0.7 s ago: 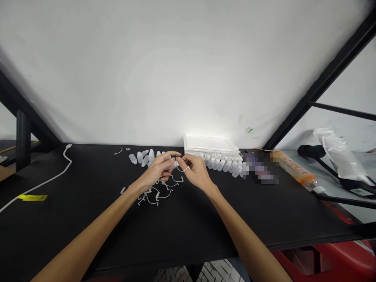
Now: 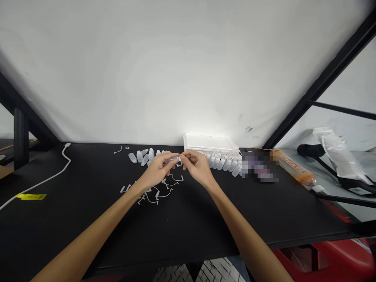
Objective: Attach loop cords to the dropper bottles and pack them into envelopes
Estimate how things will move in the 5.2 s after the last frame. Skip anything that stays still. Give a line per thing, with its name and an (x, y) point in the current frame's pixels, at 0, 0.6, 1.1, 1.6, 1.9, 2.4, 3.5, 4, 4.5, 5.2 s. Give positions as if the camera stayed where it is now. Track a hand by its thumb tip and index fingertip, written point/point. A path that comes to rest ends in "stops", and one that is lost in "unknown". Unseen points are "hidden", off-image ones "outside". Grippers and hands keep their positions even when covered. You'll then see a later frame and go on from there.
small dropper bottle with white cap and loop cord: (174, 160) (176, 162) (175, 163) (176, 165) (170, 158) (164, 155) (172, 161) (172, 161) (171, 163) (171, 166)
left hand: (180, 160)/(183, 158) (181, 163)/(185, 158) (181, 164)/(185, 162) (182, 167)/(184, 164) (176, 158)/(178, 155) (169, 155)/(172, 152) (177, 161)/(181, 160) (177, 161)/(181, 160) (175, 163)/(179, 164) (176, 166)/(178, 168)
right hand: (180, 156)/(180, 159) (184, 152)/(187, 168) (180, 155)/(186, 170) (183, 152)/(188, 170) (187, 151)/(186, 153) (183, 157)/(183, 153) (181, 157)/(179, 157) (181, 157)/(179, 157) (181, 160)/(177, 161) (179, 165)/(178, 160)

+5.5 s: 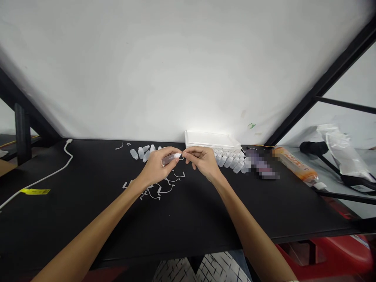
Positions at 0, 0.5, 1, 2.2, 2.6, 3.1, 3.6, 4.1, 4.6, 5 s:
small dropper bottle with white cap and loop cord: (173, 157) (203, 155) (209, 160) (208, 159) (208, 159) (208, 159) hidden hidden hidden hidden
small translucent dropper bottle: hidden (164, 153) (164, 153) (164, 153) (165, 154) (173, 156) (177, 166) (182, 166) (181, 161) (180, 161)
white loop cord: (179, 175) (179, 175) (179, 175) (177, 175) (179, 173) (182, 163) (192, 154) (189, 156) stops
left hand: (179, 158)/(183, 155) (168, 152)/(169, 151) (164, 157)/(164, 159) (166, 151)/(170, 142) (167, 155)/(173, 153) (172, 154)/(175, 155) (182, 166)/(186, 165) (186, 169)/(189, 166) (184, 164)/(187, 154) (182, 162)/(184, 153)
right hand: (183, 153)/(182, 154) (213, 145)/(211, 148) (215, 154)/(212, 156) (183, 173)/(182, 172) (188, 169)/(184, 173) (189, 161)/(184, 162) (195, 153)/(192, 156) (191, 159)/(187, 161) (189, 156)/(187, 156) (189, 158)/(185, 158)

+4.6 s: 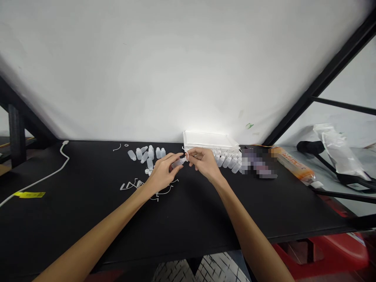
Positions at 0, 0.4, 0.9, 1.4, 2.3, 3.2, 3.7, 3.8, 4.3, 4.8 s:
small translucent dropper bottle: (179, 162) (178, 162) (178, 160) (175, 168) (174, 167) (174, 165) (172, 165) (173, 166) (167, 154) (153, 146)
white loop cord: (186, 154) (186, 156) (185, 155) (181, 163) (182, 160) (183, 160) (182, 160) (181, 159) (179, 152) hidden
left hand: (182, 165)/(185, 154) (180, 163)/(182, 154) (178, 158)/(184, 151) (175, 157)/(178, 161) (170, 159)/(176, 159) (175, 155)/(171, 165) (173, 152)/(167, 167) (173, 151)/(167, 167) (170, 145)/(166, 159) (162, 140)/(161, 144)
right hand: (187, 157)/(185, 157) (187, 159)/(183, 158) (181, 162)/(180, 159) (179, 173)/(178, 171) (174, 171)/(175, 169) (175, 166)/(176, 173) (171, 170)/(175, 176) (170, 171)/(174, 176) (179, 167)/(177, 169) (163, 167)/(160, 164)

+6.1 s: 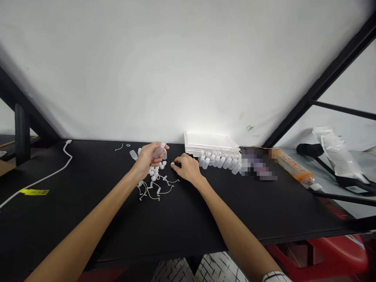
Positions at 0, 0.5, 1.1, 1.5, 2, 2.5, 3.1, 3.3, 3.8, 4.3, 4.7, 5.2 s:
small translucent dropper bottle: (159, 151) (161, 153) (169, 155) (172, 155) (172, 158) (172, 160) (173, 159) (171, 156) (172, 157) (170, 156) (172, 156) (174, 158)
white loop cord: hidden (168, 145) (180, 147) (181, 148) hidden hidden hidden hidden hidden hidden hidden hidden
white dropper bottle cap: (173, 164) (175, 161) (180, 152) (178, 152) (178, 156) (179, 158) (179, 157) (179, 154) (179, 156) (178, 155) (179, 156) (180, 158)
left hand: (163, 143)/(169, 148) (166, 147)/(169, 150) (174, 153)/(176, 154) (178, 158)/(178, 152) (175, 160)/(177, 155) (177, 161)/(180, 150) (178, 161)/(179, 156) (176, 158)/(178, 154) (178, 159)/(179, 155) (177, 158)/(178, 154) (177, 159)/(179, 155) (179, 159)/(181, 157)
right hand: (173, 165)/(174, 162) (177, 163)/(173, 161) (180, 148)/(180, 149) (179, 151)/(180, 146) (178, 155)/(178, 153) (178, 153)/(182, 160) (178, 152)/(181, 156) (178, 156)/(179, 154) (179, 149)/(181, 155) (178, 151)/(180, 159) (178, 151)/(181, 161) (178, 153)/(183, 163)

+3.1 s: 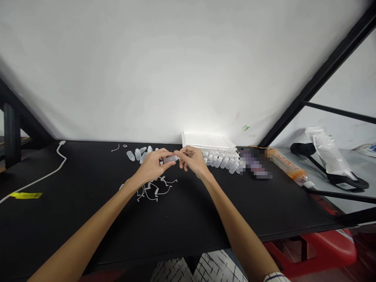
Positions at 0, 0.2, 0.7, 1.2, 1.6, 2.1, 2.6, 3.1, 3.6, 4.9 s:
right hand: (175, 152)/(179, 156) (176, 156)/(176, 154) (177, 149)/(178, 155) (176, 151)/(178, 159) (176, 151)/(179, 162) (176, 153)/(180, 163) (175, 153)/(181, 163) (174, 153)/(180, 164) (181, 153)/(183, 156) (181, 151)/(182, 155)

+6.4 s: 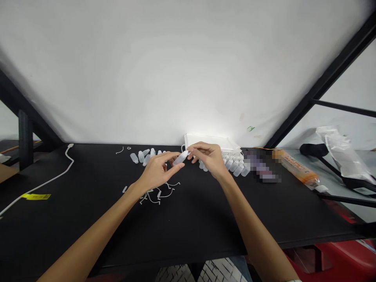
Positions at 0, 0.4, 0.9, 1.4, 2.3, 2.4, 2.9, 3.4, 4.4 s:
small translucent dropper bottle: (181, 157) (216, 161) (217, 170) (213, 167) stops
white loop cord: (183, 146) (220, 150) hidden hidden hidden hidden hidden hidden hidden
white dropper bottle cap: (187, 153) (219, 154) (218, 164) (215, 162) (213, 160) stops
small translucent dropper bottle: hidden hidden (165, 157) (165, 157) (165, 157) (165, 157) (164, 157) (162, 148) (176, 165)
white loop cord: (175, 185) (175, 185) (175, 185) (175, 185) (175, 185) (175, 185) (173, 185) (174, 175) (182, 166)
left hand: (183, 164)/(183, 155) (172, 154)/(171, 155) (160, 149)/(158, 153) (160, 150)/(158, 154) (159, 153)/(161, 151) (162, 155)/(166, 151) (163, 156)/(170, 157) (158, 144)/(154, 139) (177, 159)/(183, 158)
right hand: (190, 148)/(188, 151) (222, 149)/(222, 153) (220, 161)/(218, 164) (221, 161)/(217, 163) (219, 150)/(215, 151) (208, 154)/(204, 156) (181, 182)/(177, 185) (192, 177)/(187, 180) (183, 167)/(180, 169)

